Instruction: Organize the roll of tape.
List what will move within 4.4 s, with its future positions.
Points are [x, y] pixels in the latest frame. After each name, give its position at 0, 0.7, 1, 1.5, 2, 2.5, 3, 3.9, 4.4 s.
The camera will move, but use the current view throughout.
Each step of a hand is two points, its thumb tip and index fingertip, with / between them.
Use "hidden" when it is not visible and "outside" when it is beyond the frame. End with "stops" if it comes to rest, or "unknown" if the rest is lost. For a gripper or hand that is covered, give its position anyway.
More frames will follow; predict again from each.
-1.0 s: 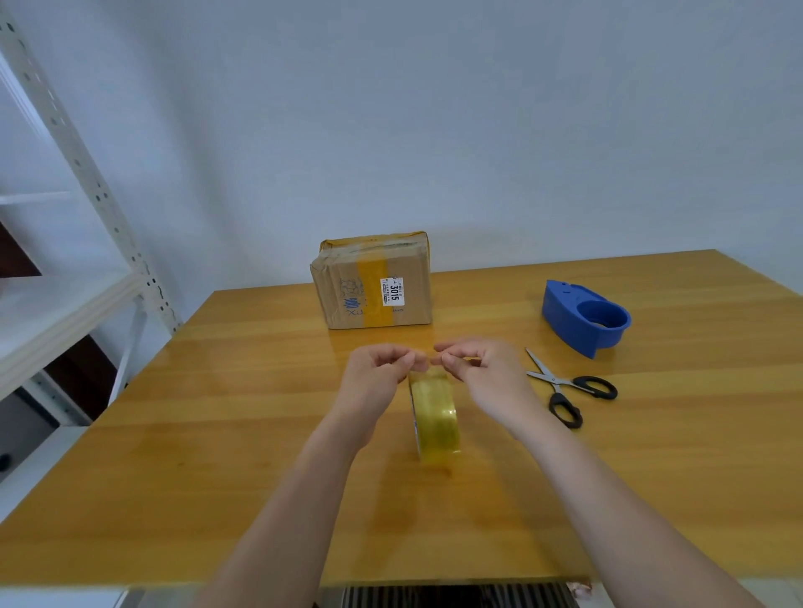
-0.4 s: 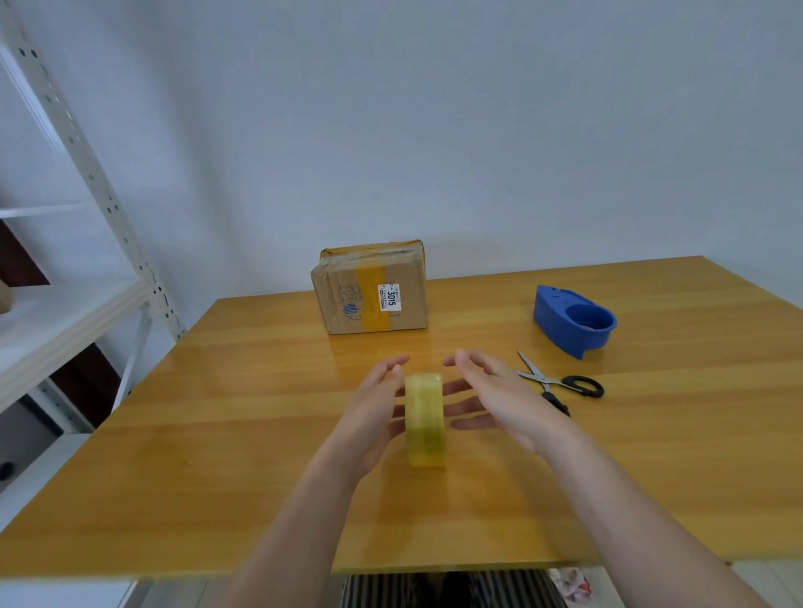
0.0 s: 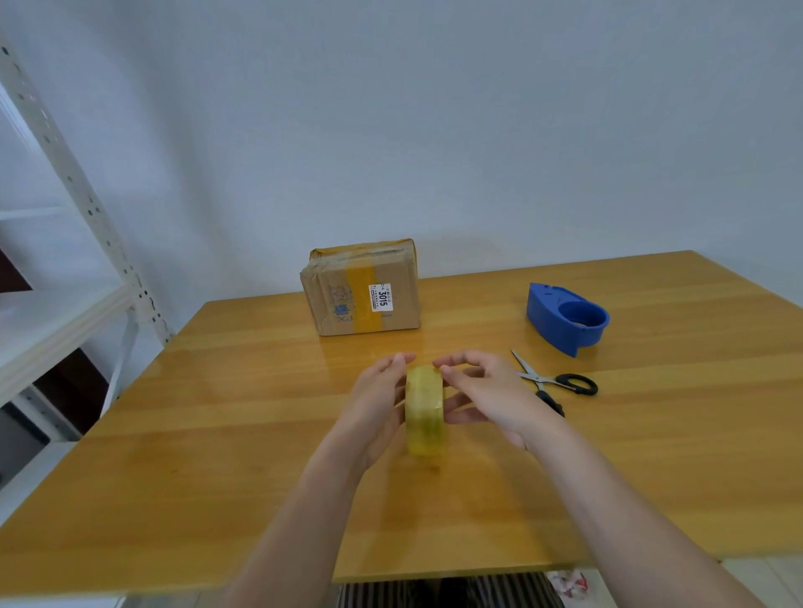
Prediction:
roll of clear yellowish tape: [425, 410] [444, 372] [454, 366] [461, 319] stops
black-handled scissors: [546, 381] [546, 381] [546, 381] [546, 381] [546, 381] [546, 381] [533, 384] [380, 344] [374, 346]
left hand: [404, 356]/[421, 357] [429, 350]/[421, 343] [431, 336]/[425, 339] [434, 320]/[440, 327] [432, 333]/[435, 334] [434, 344]/[436, 345] [442, 370]/[445, 375] [363, 383]/[372, 348] [368, 375]/[376, 344]
right hand: [441, 371]/[431, 368] [430, 370]/[444, 337] [431, 353]/[438, 333] [465, 333]/[451, 302] [471, 336]/[442, 307] [495, 351]/[500, 331] [523, 427]/[536, 387] [407, 363]/[382, 339] [406, 366]/[381, 347]

